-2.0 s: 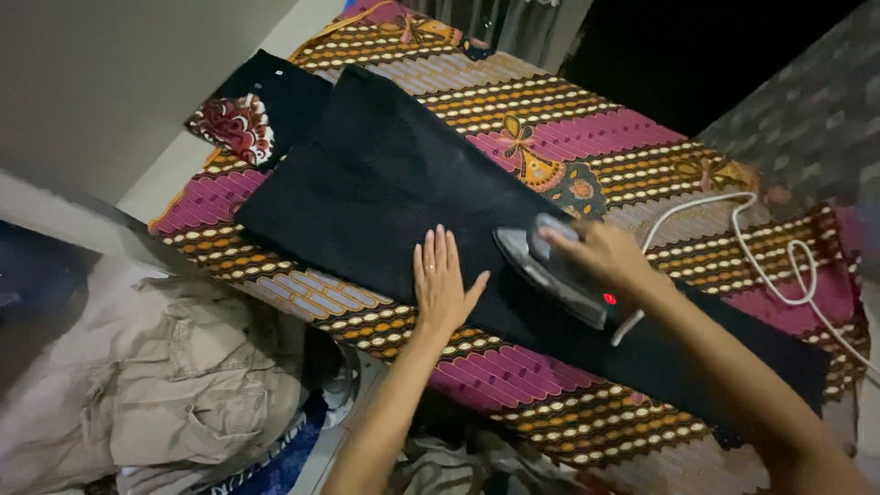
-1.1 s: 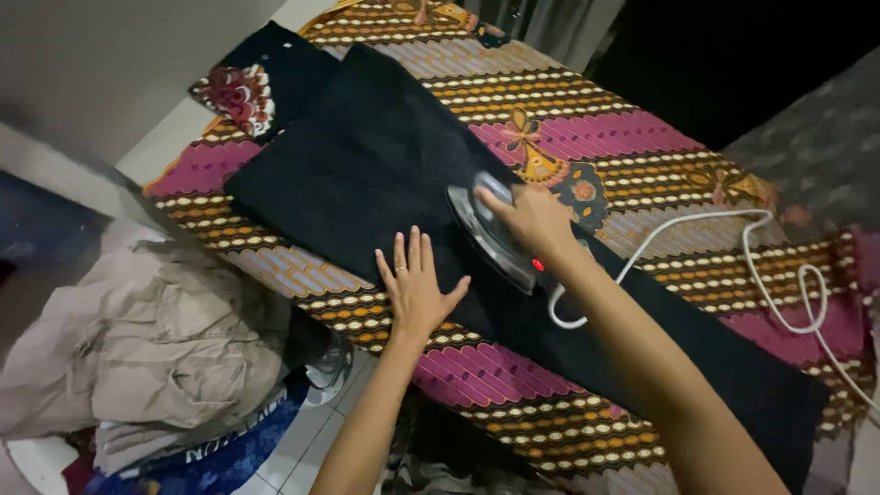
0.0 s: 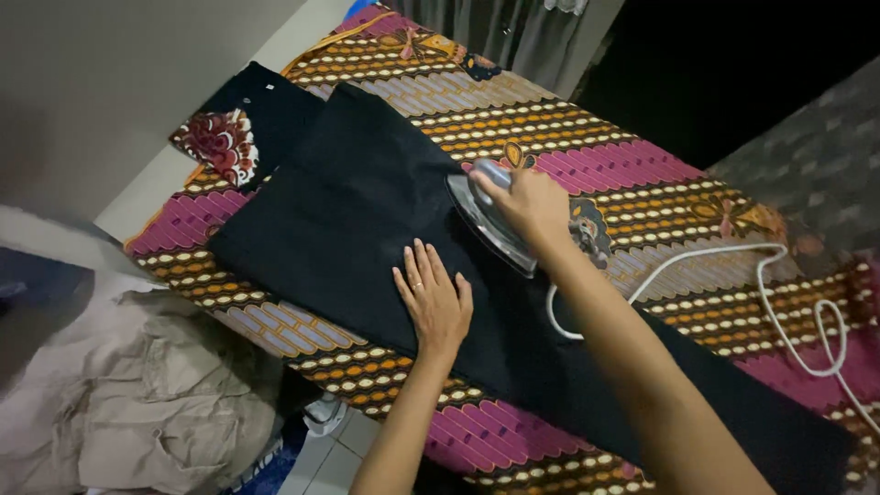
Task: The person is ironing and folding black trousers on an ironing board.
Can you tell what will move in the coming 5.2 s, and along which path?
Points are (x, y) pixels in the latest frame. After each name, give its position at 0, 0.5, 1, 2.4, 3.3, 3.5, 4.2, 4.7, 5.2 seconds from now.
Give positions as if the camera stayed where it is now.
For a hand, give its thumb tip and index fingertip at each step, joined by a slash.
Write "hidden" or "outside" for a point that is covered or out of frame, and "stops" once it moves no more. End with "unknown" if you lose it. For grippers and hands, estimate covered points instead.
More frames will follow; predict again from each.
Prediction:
grey electric iron: (495, 220) (491, 220) (550, 270) (454, 374) (649, 434) (619, 369) (686, 375) (653, 343) (665, 326)
left hand: (457, 277)/(425, 246) (460, 272)/(431, 242) (460, 272)/(430, 243) (337, 318)/(326, 292) (525, 326)/(519, 297) (526, 331)/(509, 295) (568, 331)/(539, 287) (561, 322)/(533, 278) (557, 323)/(531, 281)
right hand: (472, 178)/(513, 195) (468, 178)/(511, 197) (540, 232)/(581, 255) (426, 386)/(466, 370) (657, 430)/(685, 437) (636, 344)/(651, 366) (704, 339)/(718, 366) (659, 320)/(683, 328) (677, 283)/(699, 310)

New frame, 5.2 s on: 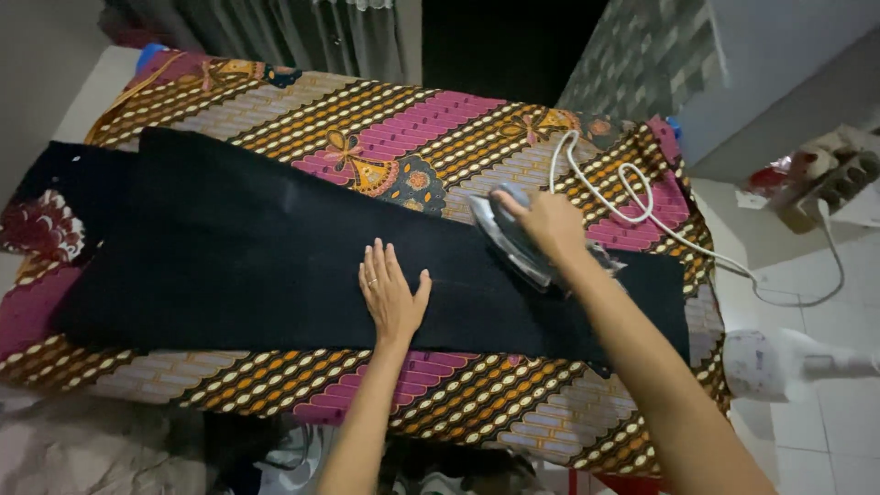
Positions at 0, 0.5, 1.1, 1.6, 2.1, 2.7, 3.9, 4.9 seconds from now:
grey electric iron: (517, 239) (576, 223) (503, 102) (508, 132) stops
black trousers: (355, 268) (355, 268) (355, 268) (355, 268) (355, 268) (376, 282) (328, 372) (386, 299)
white iron power cord: (591, 186) (591, 186) (591, 186) (598, 155) (618, 156) (422, 219) stops
left hand: (424, 272)/(386, 244) (426, 271)/(390, 240) (423, 268)/(388, 238) (423, 267)/(388, 238) (423, 265)/(391, 237) (473, 369)/(463, 318) (231, 362)/(245, 352) (380, 246)/(370, 236)
right hand: (496, 197)/(530, 214) (585, 205)/(608, 197) (527, 99)/(529, 78) (524, 185)/(545, 169) (590, 185)/(607, 183) (523, 372)/(529, 326) (696, 436)/(683, 413) (626, 264)/(637, 254)

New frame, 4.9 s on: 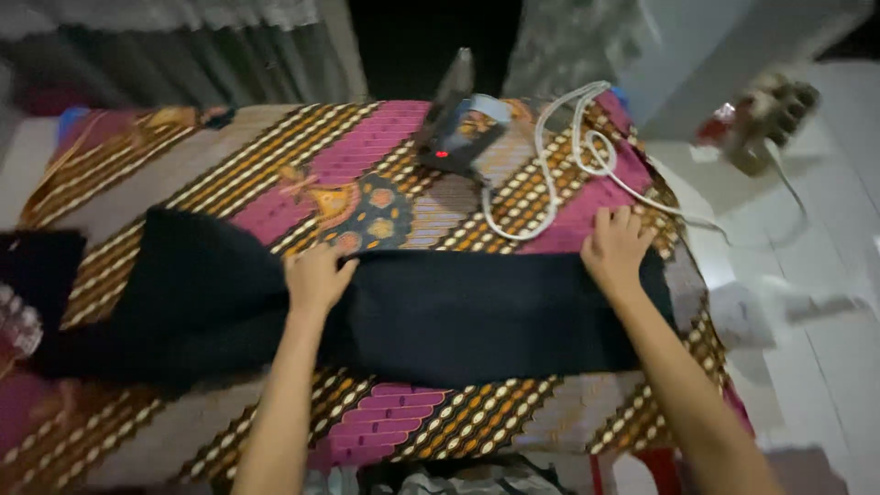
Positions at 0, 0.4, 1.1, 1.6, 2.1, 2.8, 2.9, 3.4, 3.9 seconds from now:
black trousers: (371, 313) (383, 305) (344, 291) (310, 292) (350, 275) (324, 300) (332, 297) (370, 312) (370, 312)
left hand: (353, 264)/(342, 256) (287, 292)/(275, 278) (80, 408)/(61, 363) (21, 355)/(2, 327) (133, 302)/(129, 272) (21, 384)/(28, 377) (40, 390)/(30, 386) (255, 288)/(227, 253) (339, 282)/(312, 252)
right hand: (595, 233)/(603, 222) (351, 285)/(352, 247) (156, 359)/(150, 328) (49, 363)/(34, 328) (23, 253)/outside (65, 190)/(59, 162) (72, 193)/(74, 162) (301, 252)/(305, 225) (594, 266)/(626, 257)

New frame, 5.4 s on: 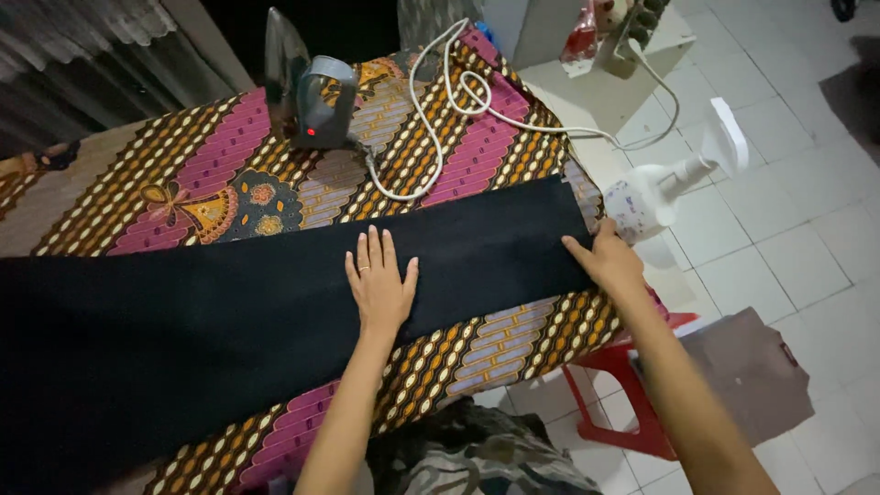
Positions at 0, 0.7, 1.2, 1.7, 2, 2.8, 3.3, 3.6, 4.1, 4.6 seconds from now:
black trousers: (282, 316) (280, 312) (275, 320) (274, 317) (227, 328) (227, 330) (227, 330) (227, 330) (226, 323) (216, 330)
left hand: (413, 261)/(383, 232) (491, 294)/(473, 247) (367, 283)/(352, 247) outside outside (175, 338)/(125, 301) (259, 296)/(223, 270) (212, 261)/(177, 236) (126, 263)/(120, 252) (122, 267)/(104, 257)
right hand: (567, 237)/(601, 229) (578, 258)/(598, 242) (527, 154)/(555, 123) (227, 313)/(224, 303) (180, 324)/(180, 318) (159, 287)/(156, 261) (343, 249)/(357, 227) (334, 253)/(336, 225) (218, 251)/(221, 233) (201, 257)/(209, 247)

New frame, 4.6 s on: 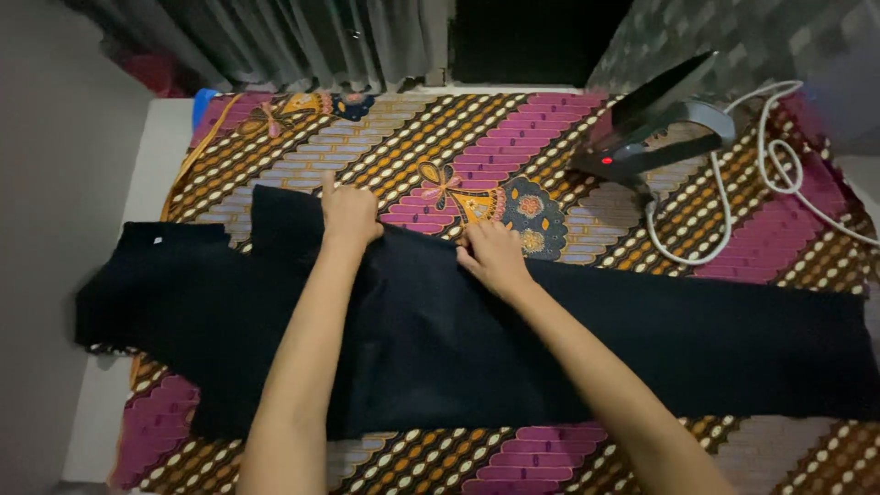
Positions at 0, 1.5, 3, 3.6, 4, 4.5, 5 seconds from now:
black trousers: (447, 330) (529, 340) (475, 322) (465, 324) (478, 327) (463, 323) (453, 337)
left hand: (379, 234)/(365, 218) (667, 354)/(645, 308) (331, 416)/(330, 425) (343, 423)/(343, 412) (342, 420)/(349, 423) (289, 412)/(295, 408) (330, 419)/(318, 418)
right hand: (458, 254)/(467, 245) (852, 329)/(876, 339) (458, 377)/(459, 353) (452, 375)/(451, 350) (393, 375)/(385, 340) (374, 389)/(360, 349) (321, 339)/(341, 322)

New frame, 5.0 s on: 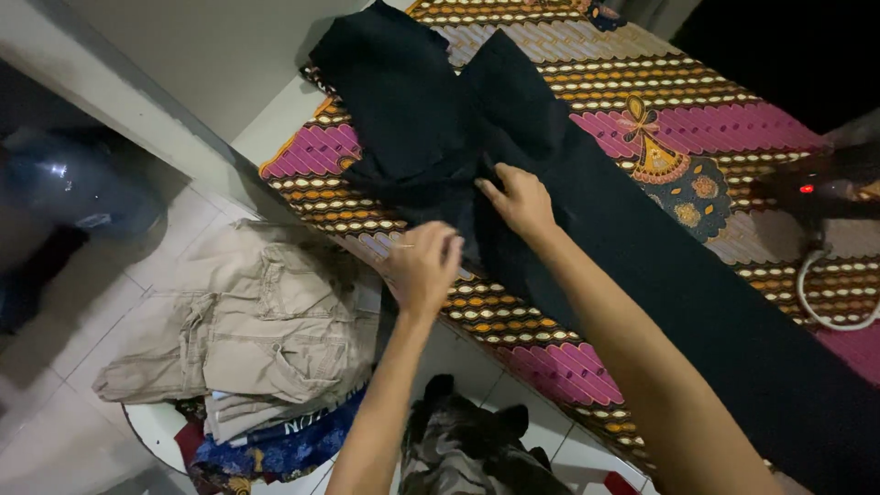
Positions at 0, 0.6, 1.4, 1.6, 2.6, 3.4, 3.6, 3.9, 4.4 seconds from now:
black trousers: (591, 247) (606, 256) (602, 258) (602, 258) (602, 258) (566, 249) (557, 250) (564, 255) (507, 242)
left hand: (458, 238)/(450, 231) (452, 259)/(436, 241) (592, 279)/(585, 237) (582, 249)/(564, 200) (570, 236)/(554, 189) (587, 136)/(590, 122) (568, 155)/(569, 142) (584, 146)/(596, 129) (690, 351)/(711, 307)
right hand: (479, 181)/(500, 181) (555, 251)/(562, 226) (624, 266)/(646, 244) (630, 237)/(650, 217) (627, 168)/(621, 181) (645, 195)/(655, 216) (648, 199)/(656, 216) (642, 212)/(661, 218) (827, 433)/(874, 456)

